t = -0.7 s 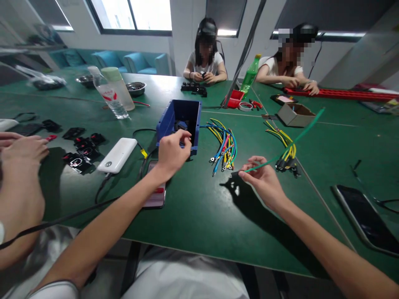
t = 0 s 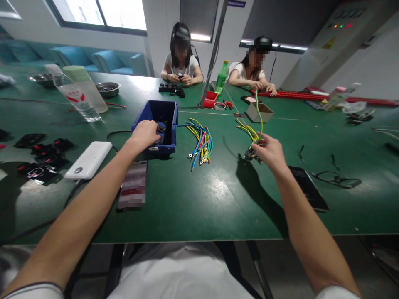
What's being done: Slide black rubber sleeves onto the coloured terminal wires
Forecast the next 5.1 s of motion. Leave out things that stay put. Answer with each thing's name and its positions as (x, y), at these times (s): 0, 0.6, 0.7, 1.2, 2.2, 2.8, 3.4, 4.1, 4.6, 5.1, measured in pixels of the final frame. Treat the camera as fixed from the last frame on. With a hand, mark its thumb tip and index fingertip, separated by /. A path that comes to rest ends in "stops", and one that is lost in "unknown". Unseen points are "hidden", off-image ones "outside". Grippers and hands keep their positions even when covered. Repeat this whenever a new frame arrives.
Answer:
green terminal wire: (261, 125) (253, 134) (251, 133) (250, 132) (241, 133) stops
black rubber sleeve: (251, 151) (251, 151) (250, 152) (247, 151) (239, 149) stops
blue terminal wire: (198, 139) (198, 139) (198, 139) (198, 139) (198, 135) (217, 133) (226, 147) (224, 156) (224, 158) (226, 160)
left hand: (160, 137)/(159, 134) (213, 277)/(212, 268) (201, 280)/(210, 275) (208, 277)/(215, 281) unknown
right hand: (252, 145)/(254, 135) (256, 149)/(258, 143) (254, 149)/(257, 145) (251, 141)/(256, 142) (200, 140)/(204, 141) (204, 127)/(206, 122) (214, 149)/(222, 150) (211, 157)/(219, 158) (210, 160)/(219, 162) (210, 164)/(216, 164)

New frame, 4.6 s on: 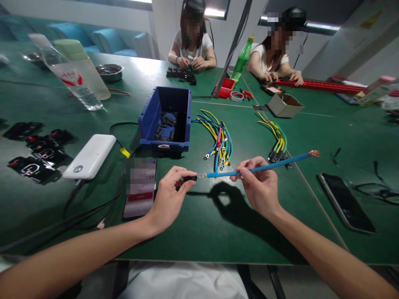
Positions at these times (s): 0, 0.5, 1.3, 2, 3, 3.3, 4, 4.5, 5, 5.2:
blue terminal wire: (261, 169) (265, 172) (246, 167) (246, 168) (246, 174) (240, 171) (239, 170) (240, 172) (239, 171) (241, 167)
black rubber sleeve: (190, 179) (191, 179) (194, 181) (194, 183) (193, 188) (196, 184) (197, 184) (199, 184) stops
left hand: (194, 180)/(198, 176) (195, 181)/(199, 174) (198, 185)/(202, 178) (199, 185)/(202, 179) (200, 190)/(203, 183) (201, 189)/(203, 180) (200, 189)/(204, 182) (202, 189)/(205, 184) stops
right hand: (241, 169)/(250, 171) (239, 174)/(247, 174) (233, 169)/(239, 169) (231, 171)/(237, 171) (224, 179)/(232, 178) (226, 175)/(233, 174) (225, 174)/(230, 173) (225, 175)/(232, 173) (226, 174)/(232, 170) (227, 173)/(232, 166)

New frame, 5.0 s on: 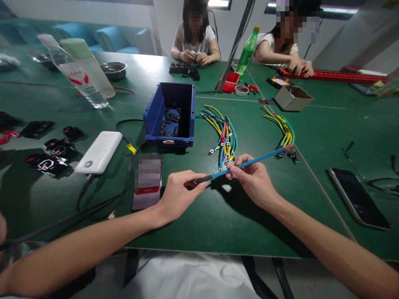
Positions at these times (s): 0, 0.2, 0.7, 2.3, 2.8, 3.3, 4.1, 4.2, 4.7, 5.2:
blue terminal wire: (244, 165) (246, 161) (253, 155) hidden (297, 120) (289, 125) (288, 125) (288, 124) (291, 128) (291, 128)
black rubber sleeve: (204, 179) (207, 179) (217, 186) hidden (292, 148) (289, 149) (287, 148) (288, 148) (293, 151) (293, 151)
left hand: (207, 184)/(210, 179) (207, 185)/(212, 179) (219, 195)/(219, 187) (178, 134)/(183, 131) (178, 132)/(183, 128) (179, 132)/(185, 127) (179, 132)/(183, 129) (180, 132)/(184, 129) (179, 132)/(184, 131) (179, 129)/(181, 132)
right hand: (231, 168)/(237, 165) (232, 167)/(237, 161) (222, 186)/(222, 163) unknown

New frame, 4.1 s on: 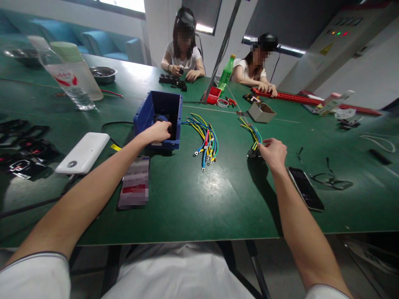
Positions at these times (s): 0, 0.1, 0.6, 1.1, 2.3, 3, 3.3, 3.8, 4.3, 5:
short red terminal wire: (206, 139) (206, 139) (206, 139) (207, 136) (231, 148) (227, 151) (227, 151) (228, 158) (225, 161) (226, 167)
black rubber sleeve: hidden hidden hidden hidden hidden hidden hidden (204, 182) (196, 182) (193, 174)
left hand: (168, 135)/(171, 133) (168, 135)/(172, 134) (167, 135)/(172, 135) (167, 133)/(169, 136) (168, 128)/(171, 123) (141, 165)/(145, 159) (147, 163)/(149, 157) (213, 190)/(213, 188) (205, 187)/(206, 181) (200, 172)/(200, 169)
right hand: (259, 144)/(263, 143) (258, 141)/(260, 141) (214, 148)/(215, 147) (201, 139)/(208, 141) (215, 151)/(218, 153) (214, 153)/(213, 157) (216, 152)/(213, 157) (214, 157)/(216, 157) (215, 160)/(216, 161) (216, 168)/(219, 169)

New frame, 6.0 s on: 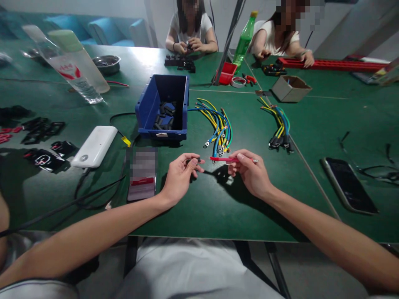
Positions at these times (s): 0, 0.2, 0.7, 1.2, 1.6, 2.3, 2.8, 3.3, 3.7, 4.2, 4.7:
short red terminal wire: (232, 159) (230, 161) (226, 163) (222, 162) (220, 163) (224, 167) (222, 169) (221, 171) (223, 167) (222, 168) (224, 164)
black rubber sleeve: (195, 160) (192, 159) (195, 161) (194, 163) (195, 162) (201, 168) (201, 169) (202, 171) (206, 166) stops
left hand: (199, 158)/(199, 158) (197, 157)/(196, 157) (199, 159)/(200, 158) (201, 161)/(200, 159) (202, 161)/(202, 159) (206, 169)/(207, 166) (208, 170)/(210, 168) (211, 174)/(212, 171) (211, 171)/(210, 166) stops
right hand: (235, 155)/(231, 159) (232, 161)/(231, 161) (229, 162)/(230, 164) (225, 166)/(223, 164) (225, 162)/(220, 168) (226, 166)/(222, 173) (224, 172)/(219, 172) (221, 171)/(218, 179) (224, 168)/(221, 171) (222, 169)/(219, 171) (225, 165)/(228, 162)

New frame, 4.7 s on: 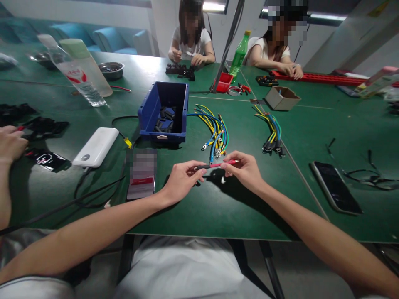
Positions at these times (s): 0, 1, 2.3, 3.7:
short red terminal wire: (220, 164) (222, 160) (224, 159) (268, 143)
black rubber sleeve: (204, 167) (205, 167) (208, 169) (252, 157)
left hand: (208, 171)/(208, 166) (203, 174)/(209, 167) (206, 174)/(211, 166) (192, 135)/(193, 132)
right hand: (221, 166)/(223, 163) (237, 152)/(232, 152) (238, 148)/(237, 151) (286, 129)/(280, 132)

